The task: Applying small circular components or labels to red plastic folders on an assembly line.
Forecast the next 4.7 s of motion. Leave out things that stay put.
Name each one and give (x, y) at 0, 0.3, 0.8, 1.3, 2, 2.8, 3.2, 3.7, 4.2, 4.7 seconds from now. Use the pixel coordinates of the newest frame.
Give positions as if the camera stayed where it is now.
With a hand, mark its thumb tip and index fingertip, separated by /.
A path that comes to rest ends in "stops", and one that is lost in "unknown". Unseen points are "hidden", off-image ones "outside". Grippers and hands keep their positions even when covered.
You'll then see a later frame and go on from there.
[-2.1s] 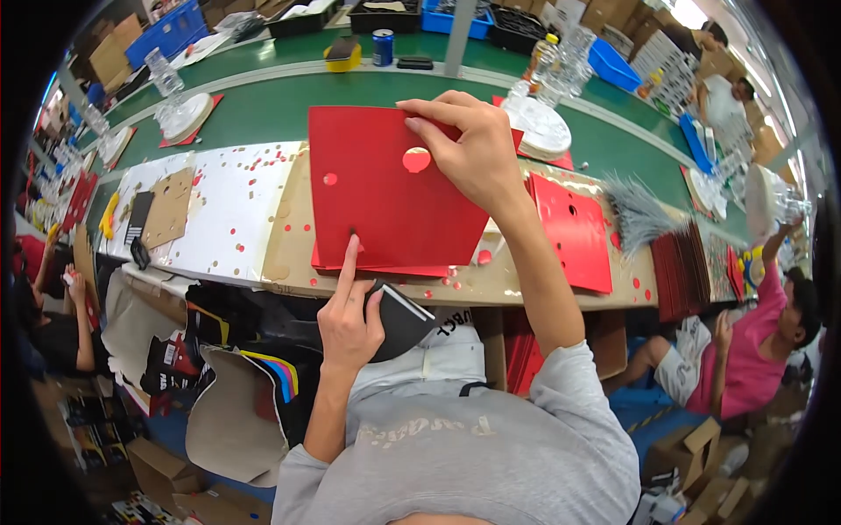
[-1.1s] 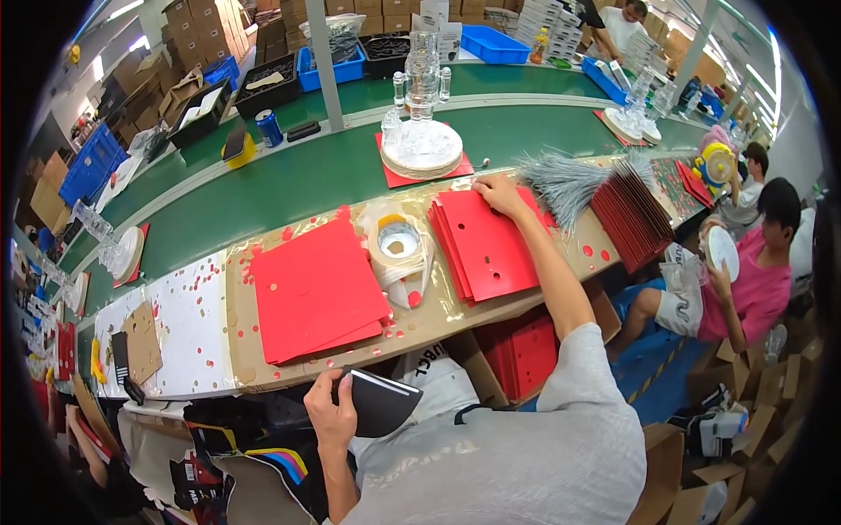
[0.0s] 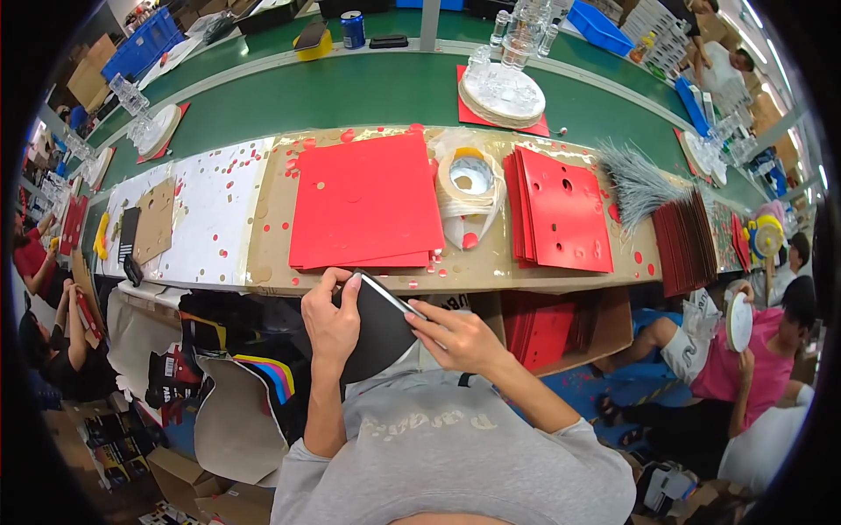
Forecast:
black adhesive pad sheet: (376, 328) (374, 333) (368, 333) (355, 339) (341, 354) (368, 329) (372, 327) (373, 328) (377, 324) (378, 322)
left hand: (350, 278)/(346, 281) (355, 279)/(351, 283) (350, 283)/(347, 284) (341, 283)/(338, 291) (317, 272)/(316, 283) (356, 286)/(349, 285) stops
right hand: (420, 335)/(412, 317) (410, 345)/(413, 333) (406, 345)/(402, 330) (396, 353)/(398, 344) (376, 344)/(383, 338) (333, 218)/(335, 215) (334, 220)/(336, 217) (378, 149)/(381, 132) (369, 155)/(367, 124) (368, 122)/(362, 114)

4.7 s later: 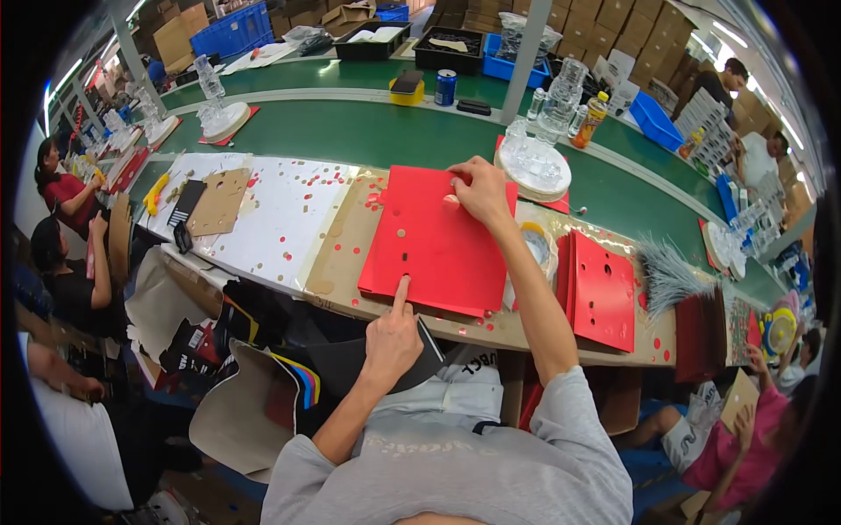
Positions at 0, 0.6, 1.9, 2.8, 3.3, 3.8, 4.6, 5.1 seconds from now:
black adhesive pad sheet: (420, 357) (418, 366) (431, 364) (392, 362) (401, 343) (429, 337) (436, 366) (440, 371)
red sheet with holes: (438, 239) (520, 191) (604, 293) stops
small black adhesive pad: (403, 256) (474, 222) hidden hidden hidden hidden (594, 304) (594, 304)
left hand: (414, 321)/(406, 318) (398, 336)/(395, 333) (420, 311)/(409, 306) (384, 317)/(382, 306) (380, 298)/(380, 290) (416, 312)/(421, 304) (441, 314)/(450, 298) (448, 322)/(463, 309)
right hand: (453, 180)/(449, 171) (561, 132)/(546, 115) (469, 347)/(452, 315) (436, 338)/(424, 321) (466, 332)/(460, 321) (446, 322)/(438, 297) (460, 326)/(456, 305) (470, 325)/(465, 309)

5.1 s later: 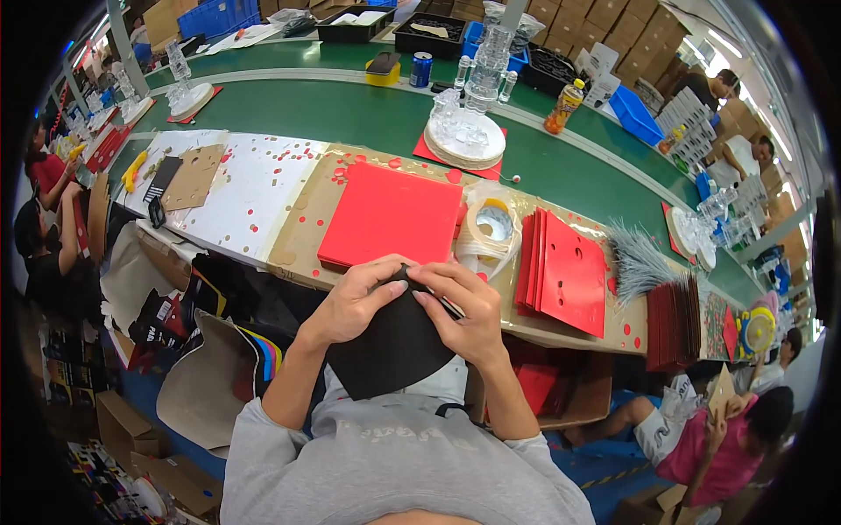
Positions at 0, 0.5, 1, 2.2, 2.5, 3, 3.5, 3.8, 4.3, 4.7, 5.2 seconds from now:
black adhesive pad sheet: (392, 339) (406, 335) (402, 337) (401, 333) (401, 342) (360, 337) (355, 330) (357, 331) (362, 330) stops
small black adhesive pad: hidden hidden hidden hidden hidden (366, 233) (347, 236) (352, 232) (362, 228) hidden hidden
left hand: (401, 288)/(417, 277) (406, 293)/(416, 286) (394, 287)/(400, 284) (387, 294)/(397, 281) (393, 301)/(401, 295) (356, 281)/(349, 285) stops
right hand: (423, 292)/(417, 274) (422, 288)/(422, 277) (418, 291)/(417, 281) (414, 305)/(415, 294) (439, 291)/(432, 279) (373, 228)/(370, 223) (359, 242)/(355, 233) (362, 235)/(361, 225) (369, 224)/(369, 223) (371, 227)/(372, 228) (371, 228)/(372, 230)

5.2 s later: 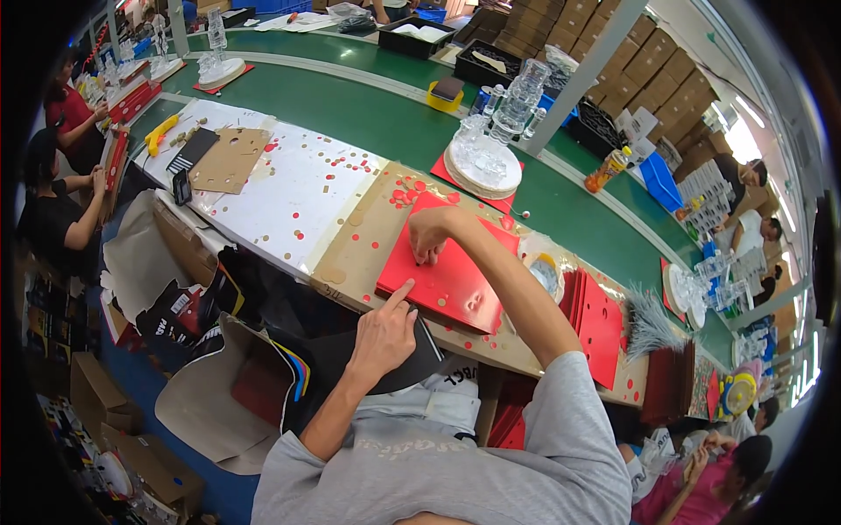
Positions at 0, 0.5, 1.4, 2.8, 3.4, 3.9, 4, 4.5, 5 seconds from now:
black adhesive pad sheet: (413, 362) (412, 362) (410, 361) (415, 360) (406, 364) (459, 394) (468, 395) (448, 382) (456, 372)
red sheet with holes: (448, 264) (448, 264) (443, 259) (464, 251) (480, 264) (605, 269) (611, 253) (577, 323) (598, 329)
small black adhesive pad: hidden hidden (414, 260) (415, 258) (422, 268) (547, 285) (580, 263) (567, 334) hidden
left hand: (412, 315)/(405, 317) (413, 315)/(405, 317) (415, 316)/(408, 305) (412, 320)/(404, 322) (400, 315)/(398, 315) (432, 378)/(426, 361) (444, 379)/(439, 364) (428, 350)/(431, 343) (446, 332)/(440, 327)
right hand: (424, 261)/(422, 262) (421, 263)/(424, 257) (474, 221)/(468, 215) (483, 207)/(483, 186) (477, 209)/(478, 196) (634, 195)/(633, 196) (662, 192)/(655, 196) (600, 271)/(598, 289) (552, 306)/(555, 290)

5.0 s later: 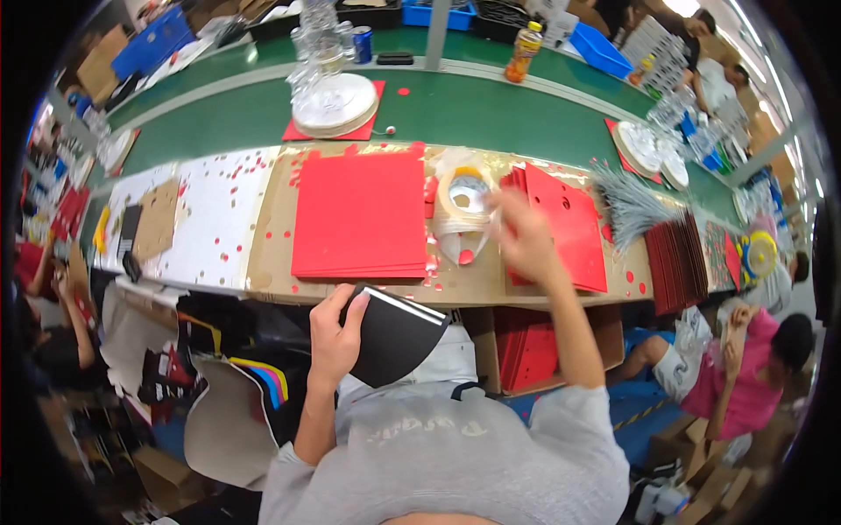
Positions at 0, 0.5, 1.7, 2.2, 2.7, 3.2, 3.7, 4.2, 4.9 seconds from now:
black adhesive pad sheet: (394, 335) (385, 339) (367, 366) (359, 334) (363, 325) (366, 322) (371, 308) (376, 308) (380, 309)
left hand: (364, 298)/(361, 293) (370, 311)/(367, 302) (361, 328)/(364, 315) (336, 307)/(336, 291) (349, 304)/(344, 298) (349, 303)/(345, 299) (352, 290)/(344, 279) (355, 288)/(345, 271) (356, 289)/(345, 270)
right hand: (488, 224)/(485, 204) (416, 319)/(381, 301) (386, 339)/(370, 325) (337, 248)/(338, 241) (334, 225)/(336, 223) (333, 226)/(337, 224) (352, 180)/(350, 169) (369, 160)/(377, 135) (365, 135)/(372, 125)

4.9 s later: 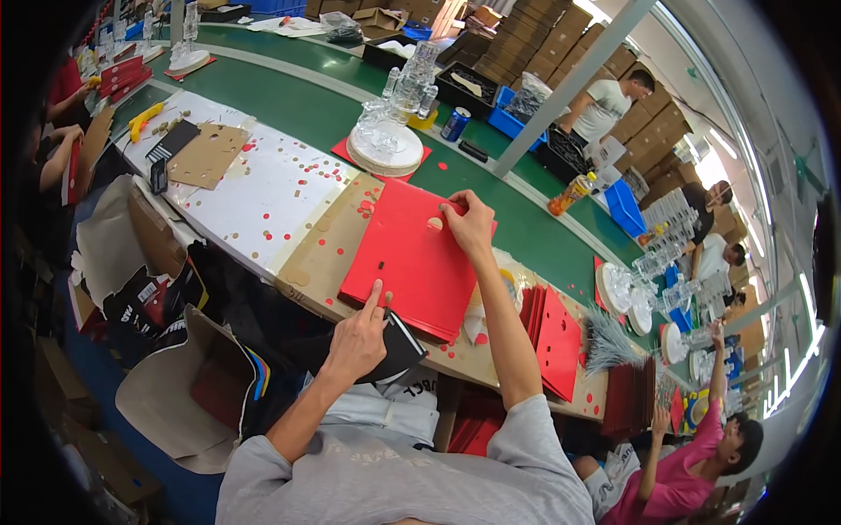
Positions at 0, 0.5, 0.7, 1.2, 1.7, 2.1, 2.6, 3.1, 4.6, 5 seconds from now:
black adhesive pad sheet: (396, 352) (398, 345) (399, 344) (415, 355) (427, 363) (451, 388) (424, 381) (384, 359) (391, 389) (404, 408)
red sheet with holes: (415, 259) (420, 252) (426, 244) (466, 253) (468, 267) (466, 289) (535, 280) (571, 332) (555, 345) (586, 365)
small black adhesive pad: (380, 265) (378, 267) (387, 261) (424, 269) (436, 270) (448, 291) (511, 293) (558, 341) (544, 347) (575, 369)
left hand: (382, 327)/(379, 306) (381, 325)/(377, 316) (377, 329)/(372, 323) (396, 335)/(400, 323) (400, 338)/(403, 323) (426, 373)/(416, 364) (389, 353)/(397, 329) (354, 315)/(367, 310) (367, 348)/(373, 344) (398, 372)/(397, 362)
right hand: (444, 206)/(451, 201) (444, 200)/(444, 191) (454, 194)/(455, 186) (494, 204)/(493, 188) (520, 216)/(522, 199) (496, 235)/(494, 222) (579, 236)/(574, 219) (600, 286)/(592, 285) (572, 362)/(585, 358) (415, 411)/(432, 381)

